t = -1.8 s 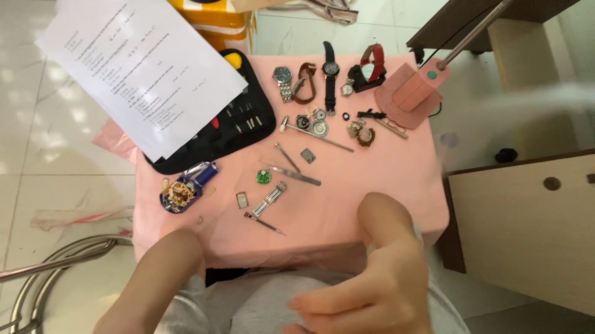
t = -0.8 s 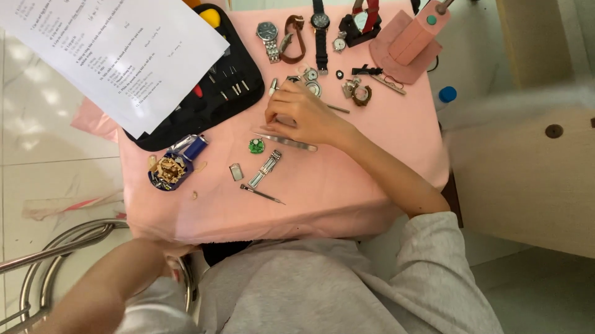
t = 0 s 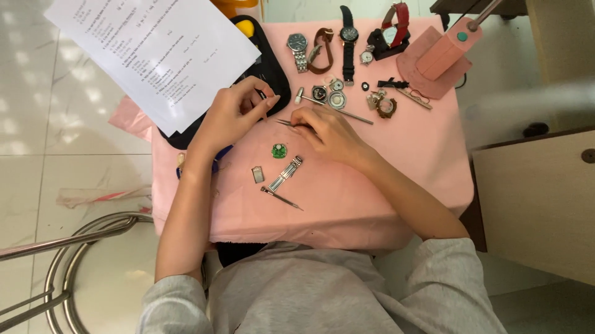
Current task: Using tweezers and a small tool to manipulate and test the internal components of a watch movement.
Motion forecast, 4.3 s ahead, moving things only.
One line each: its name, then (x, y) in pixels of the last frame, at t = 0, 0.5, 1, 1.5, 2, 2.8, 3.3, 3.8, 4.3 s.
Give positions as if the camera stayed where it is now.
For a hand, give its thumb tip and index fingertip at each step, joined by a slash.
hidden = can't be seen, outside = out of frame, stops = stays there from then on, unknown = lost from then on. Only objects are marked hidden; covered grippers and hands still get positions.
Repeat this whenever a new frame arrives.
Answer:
left hand: (272, 102)/(271, 99) (267, 108)/(264, 101) (267, 88)/(264, 62) (259, 82)/(255, 59) (257, 79)/(256, 66) stops
right hand: (294, 130)/(292, 121) (294, 126)/(287, 119) (294, 120)/(297, 117) (298, 127)/(305, 125) (295, 133)/(304, 133) stops

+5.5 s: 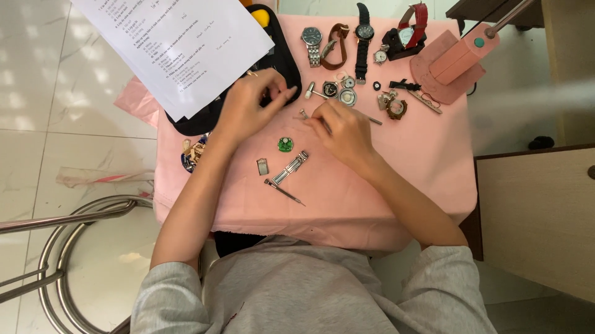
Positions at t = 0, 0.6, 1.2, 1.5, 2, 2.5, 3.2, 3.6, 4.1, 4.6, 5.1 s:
metal tweezers: (319, 120) (328, 111) (328, 110) (328, 111) (329, 112) (328, 111) (327, 112) (314, 128) (314, 134) (314, 133) (316, 128)
left hand: (291, 93)/(284, 93) (301, 97)/(300, 115) (302, 97)/(300, 115) (303, 97)/(300, 117) (302, 97)/(300, 117) (300, 96)/(300, 116) (297, 95)/(302, 111) (272, 116)/(274, 120) (271, 140)/(274, 132) (275, 135)/(279, 131) (287, 126)/(287, 136)
right hand: (307, 120)/(317, 121) (317, 106)/(325, 110) (316, 105)/(324, 110) (314, 106)/(322, 109) (311, 106)/(321, 110) (313, 106)/(322, 110) (311, 106)/(322, 110) (303, 129)/(313, 128) (302, 137)/(312, 134) (301, 135)/(311, 134) (302, 126)/(311, 126)

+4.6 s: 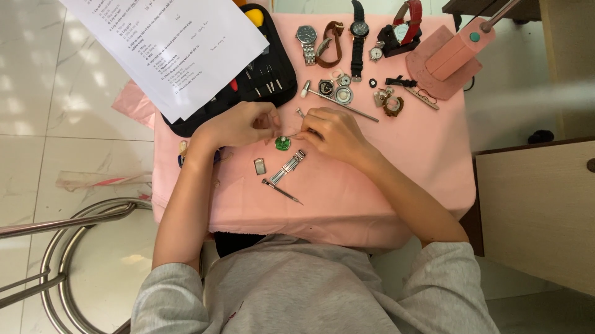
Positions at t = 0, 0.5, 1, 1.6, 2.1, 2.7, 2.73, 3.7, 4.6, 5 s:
metal tweezers: (311, 132) (312, 127) (316, 117) (318, 117) (317, 113) (320, 112) (320, 112) (315, 126) stops
left hand: (271, 134)/(275, 131) (283, 126)/(284, 136) (288, 113)/(293, 122) (288, 112)/(291, 124) (288, 102)/(289, 122) (289, 100)/(288, 119) (289, 100)/(288, 119) (280, 95)/(282, 113) (286, 100)/(286, 115) (286, 99)/(286, 115)
right hand: (298, 134)/(307, 133) (298, 125)/(307, 125) (304, 114)/(310, 117) (305, 113)/(312, 116) (304, 109)/(313, 113) (304, 110)/(312, 111) (303, 110)/(311, 111) (304, 127)/(314, 125) stops

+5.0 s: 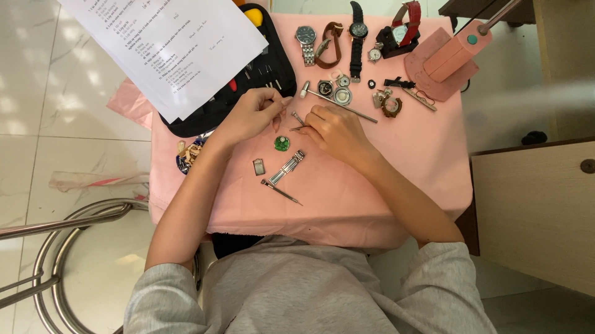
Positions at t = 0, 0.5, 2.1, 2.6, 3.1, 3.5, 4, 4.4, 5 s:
metal tweezers: (312, 126) (312, 127) (316, 126) (320, 123) (317, 129) (322, 116) (333, 106) stops
right hand: (301, 128)/(311, 127) (300, 128)/(310, 127) (303, 125)/(314, 124) (307, 123)/(316, 122) (303, 123)/(317, 126) (310, 114)/(317, 114) (318, 99)/(325, 101) stops

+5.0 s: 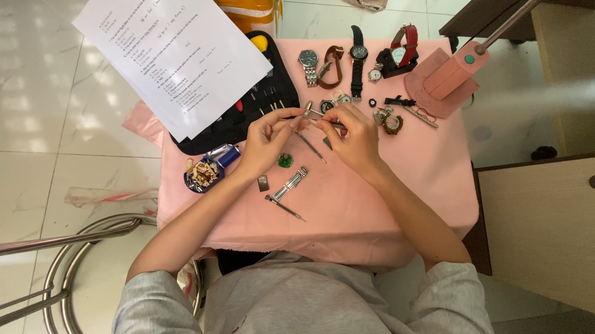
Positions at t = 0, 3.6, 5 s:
metal tweezers: (330, 123) (318, 138) (317, 149)
right hand: (318, 118)/(324, 121) (304, 134)/(313, 135) (302, 149)/(311, 149)

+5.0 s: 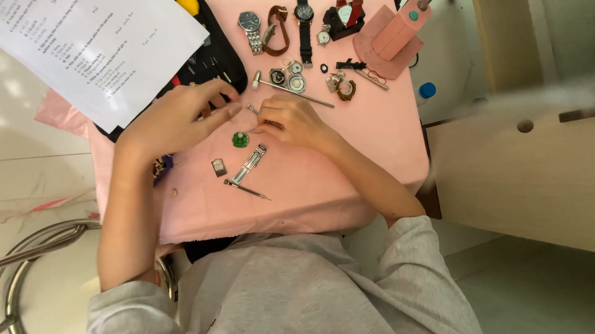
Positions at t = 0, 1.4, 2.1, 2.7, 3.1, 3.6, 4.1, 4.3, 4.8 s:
metal tweezers: (269, 123) (269, 123) (269, 123) (275, 113) (277, 109) (264, 132) (277, 110) (279, 107) (276, 117)
left hand: (234, 108)/(235, 106) (228, 141)/(233, 125) (228, 141)/(235, 124) (221, 130)/(227, 117) (225, 135)/(223, 114) (219, 138)/(223, 114) (221, 139)/(221, 113) (227, 142)/(223, 115) (228, 141)/(223, 117)
right hand: (253, 125)/(263, 124) (257, 126)/(267, 124) (256, 126)/(267, 125) (258, 117)/(264, 113) (264, 114)/(264, 104) (247, 132)/(254, 128) (260, 112)/(262, 104) (267, 109)/(267, 99) (266, 125)/(269, 113)

